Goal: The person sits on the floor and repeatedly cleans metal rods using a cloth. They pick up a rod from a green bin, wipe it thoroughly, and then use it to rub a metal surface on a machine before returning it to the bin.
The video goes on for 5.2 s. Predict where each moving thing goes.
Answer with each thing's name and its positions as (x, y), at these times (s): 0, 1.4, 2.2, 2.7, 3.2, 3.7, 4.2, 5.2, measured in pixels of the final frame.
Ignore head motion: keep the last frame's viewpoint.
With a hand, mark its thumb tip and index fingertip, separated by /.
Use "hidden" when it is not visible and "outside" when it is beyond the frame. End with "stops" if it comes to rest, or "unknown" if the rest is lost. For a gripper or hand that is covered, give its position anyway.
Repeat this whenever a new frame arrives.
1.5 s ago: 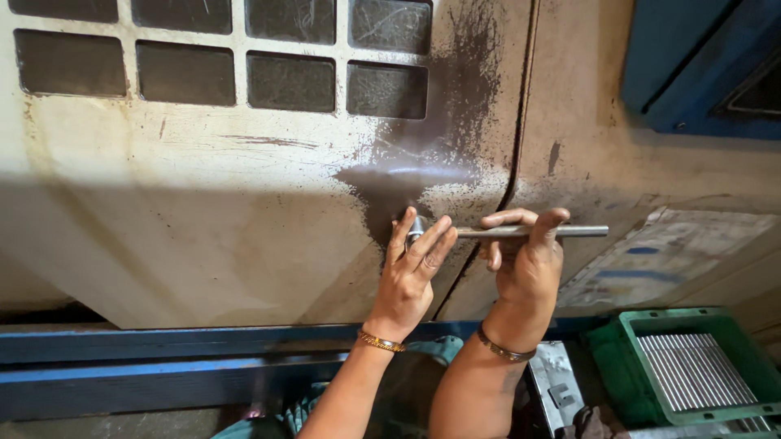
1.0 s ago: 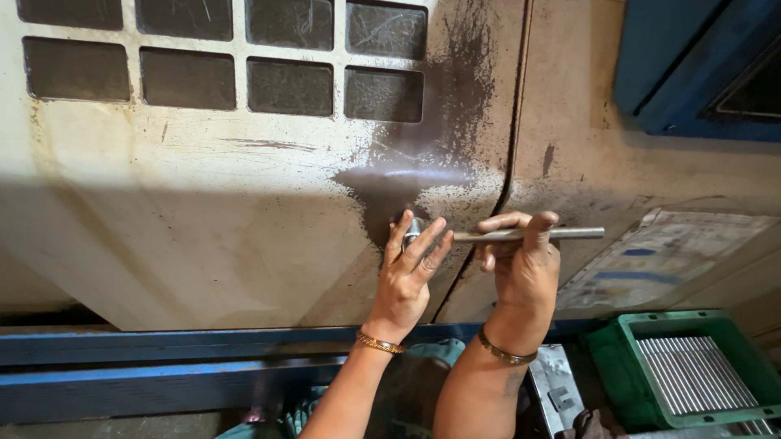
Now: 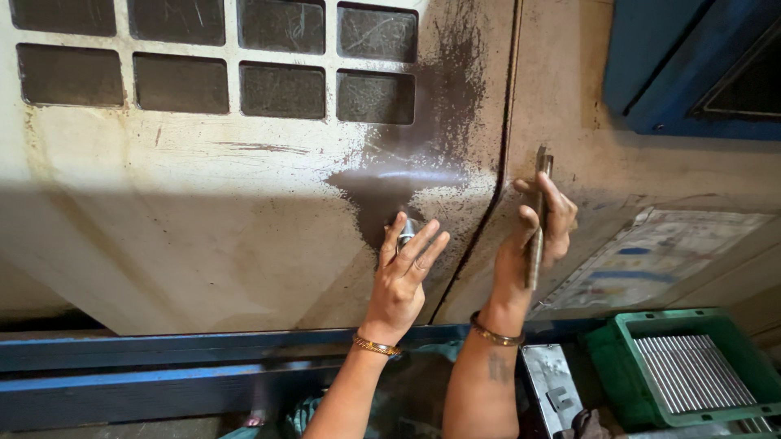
dull steel rod: (538, 222) (555, 228) (536, 251) (513, 250) (515, 249) (515, 246) (510, 252) (501, 261)
right hand: (527, 208)/(542, 174) (553, 216)/(545, 178) (545, 242)/(492, 230) (514, 239)/(467, 232) (514, 239)/(471, 230) (520, 234)/(474, 233) (508, 241)/(465, 242) (491, 258)/(454, 257)

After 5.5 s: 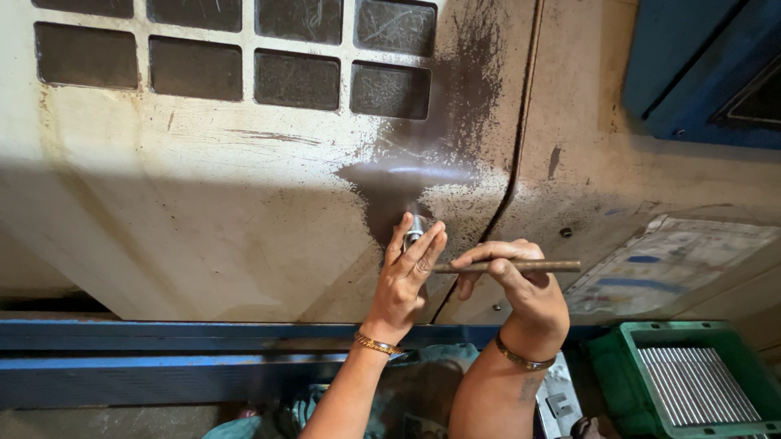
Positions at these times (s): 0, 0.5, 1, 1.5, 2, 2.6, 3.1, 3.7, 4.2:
dull steel rod: (505, 266) (546, 234) (528, 170) (524, 179) (525, 182) (526, 199) (518, 230) stops
left hand: (416, 274)/(445, 236) (405, 264)/(423, 225) (408, 256)/(429, 219) (411, 257)/(438, 221) (407, 258)/(437, 221) (405, 262)/(431, 231) (403, 273)/(429, 243) stops
right hand: (493, 264)/(460, 264) (537, 225)/(538, 181) (512, 148)/(535, 127) (507, 150)/(520, 122) (507, 149)/(523, 121) (516, 174)/(526, 145) (519, 219)/(526, 178) stops

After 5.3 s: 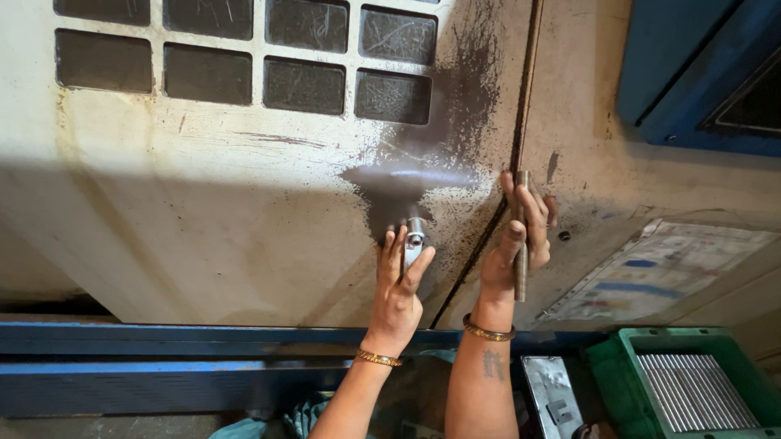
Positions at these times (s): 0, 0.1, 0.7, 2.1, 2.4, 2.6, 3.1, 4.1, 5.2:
dull steel rod: (521, 237) (521, 237) (521, 236) (523, 237) (522, 238) (522, 236) (520, 244) (474, 237) (314, 143)
shiny machined steel rod: hidden hidden hidden hidden hidden hidden hidden (269, 125) (291, 119)
sliding machine door with handle: (278, 169) (278, 169) (278, 169) (278, 169) (278, 169) (279, 170) (275, 171) outside outside
left hand: (404, 276)/(430, 249) (404, 274)/(431, 250) (404, 274)/(431, 250) (407, 279)/(426, 253) (408, 278)/(424, 256) (414, 278)/(421, 245) (429, 272)/(418, 233) (152, 242)/(121, 214) (144, 246)/(114, 229)
right hand: (518, 226)/(516, 185) (519, 225)/(516, 184) (517, 225)/(515, 184) (519, 225)/(518, 187) (518, 226)/(520, 186) (520, 226)/(519, 184) (517, 237)/(522, 198) (478, 232)/(444, 186) (335, 107)/(313, 106)

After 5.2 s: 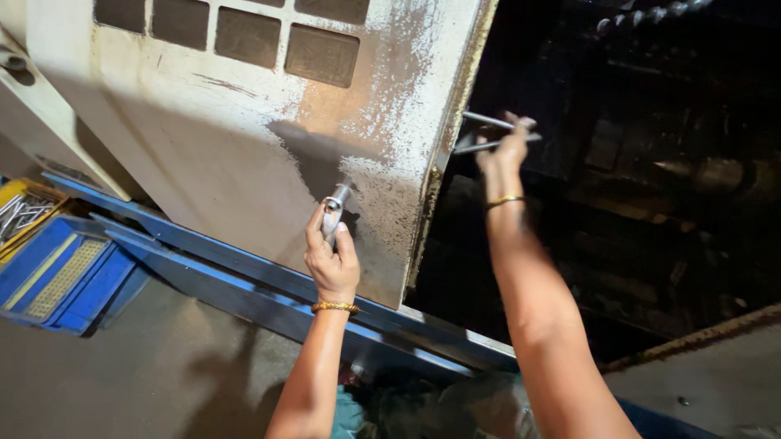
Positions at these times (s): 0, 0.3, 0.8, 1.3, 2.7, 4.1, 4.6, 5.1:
dull steel rod: (498, 144) (512, 127) (487, 122) (475, 115) (478, 115) hidden hidden hidden
shiny machined steel rod: (491, 119) (484, 143) (479, 148) (465, 134) (471, 149) hidden outside outside
sliding machine door with handle: (226, 122) (227, 121) (227, 122) (229, 119) (229, 118) (321, 144) (469, 185) (520, 202)
left hand: (339, 224)/(320, 203) (341, 224)/(322, 205) (340, 225)/(321, 206) (341, 224)/(322, 205) (340, 218)/(323, 197) (430, 245)/(434, 239) (587, 306)/(588, 298) (613, 355)/(598, 322)
right hand: (536, 109)/(509, 104) (558, 110)/(511, 114) (500, 97)/(492, 116) (450, 118)/(505, 92) (437, 131)/(500, 100) unknown

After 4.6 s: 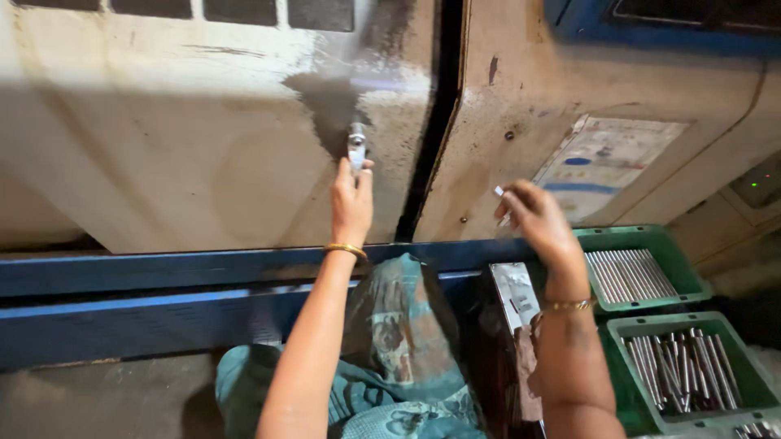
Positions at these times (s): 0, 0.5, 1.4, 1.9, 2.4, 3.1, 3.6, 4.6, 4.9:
shiny machined steel rod: (505, 201) (483, 226) (449, 264) (452, 261) (480, 268) (515, 295) (515, 292) (490, 272) (479, 277)
sliding machine door with handle: (220, 85) (257, 84) (288, 103) stops
small flat metal gauge: (522, 302) (522, 302) (522, 302) (522, 302) (522, 302) (507, 291) (501, 290) (467, 285) (466, 288)
left hand: (364, 169)/(365, 165) (389, 196)/(376, 179) (457, 267)/(447, 251) (454, 257)/(447, 260) (474, 259)/(476, 257) (512, 280)/(519, 274) (501, 276)/(508, 272) (465, 247)/(470, 264) (468, 249)/(469, 267)

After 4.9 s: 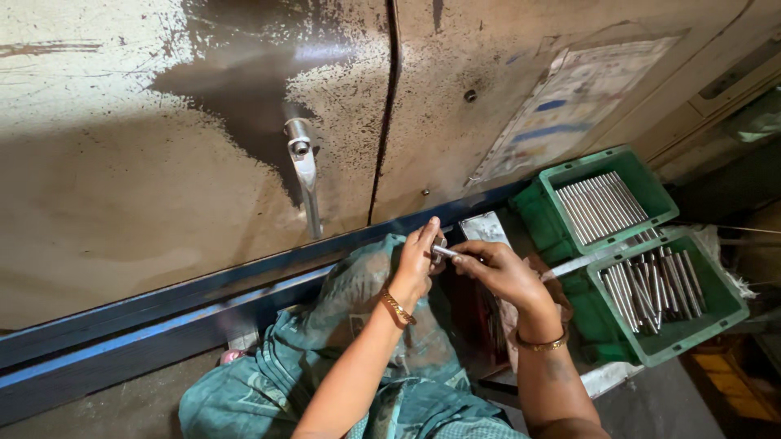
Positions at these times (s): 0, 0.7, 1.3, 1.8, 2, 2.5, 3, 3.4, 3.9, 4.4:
shiny machined steel rod: (451, 254) (450, 257) (491, 244) (503, 229) (520, 223) (526, 234) (587, 205) (583, 208) (587, 205) hidden
small flat metal gauge: (437, 252) (440, 258) (454, 252) (485, 249) (494, 236) (511, 252) (514, 258) (512, 254) (509, 254) (505, 256)
brown cloth rag: (512, 327) (512, 327) (512, 327) (512, 327) (512, 327) (512, 327) (512, 327) (512, 327) (512, 327) (528, 313)
left hand: (433, 219)/(438, 239) (440, 223)/(442, 243) (445, 224)/(452, 242) (487, 229)/(490, 236) (503, 228)/(492, 221) (515, 256)/(513, 246) (515, 259)/(517, 251) (515, 258)/(517, 251) (513, 256)/(516, 249) (497, 257)/(500, 249)
right hand: (457, 263)/(451, 260) (455, 263)/(451, 267) (490, 253)/(486, 253) (491, 242)/(496, 238) (504, 228)/(506, 229) (516, 226)/(520, 228) (567, 197)/(576, 190) (568, 206)/(575, 196) (582, 199)/(586, 188) (493, 320)/(520, 284)

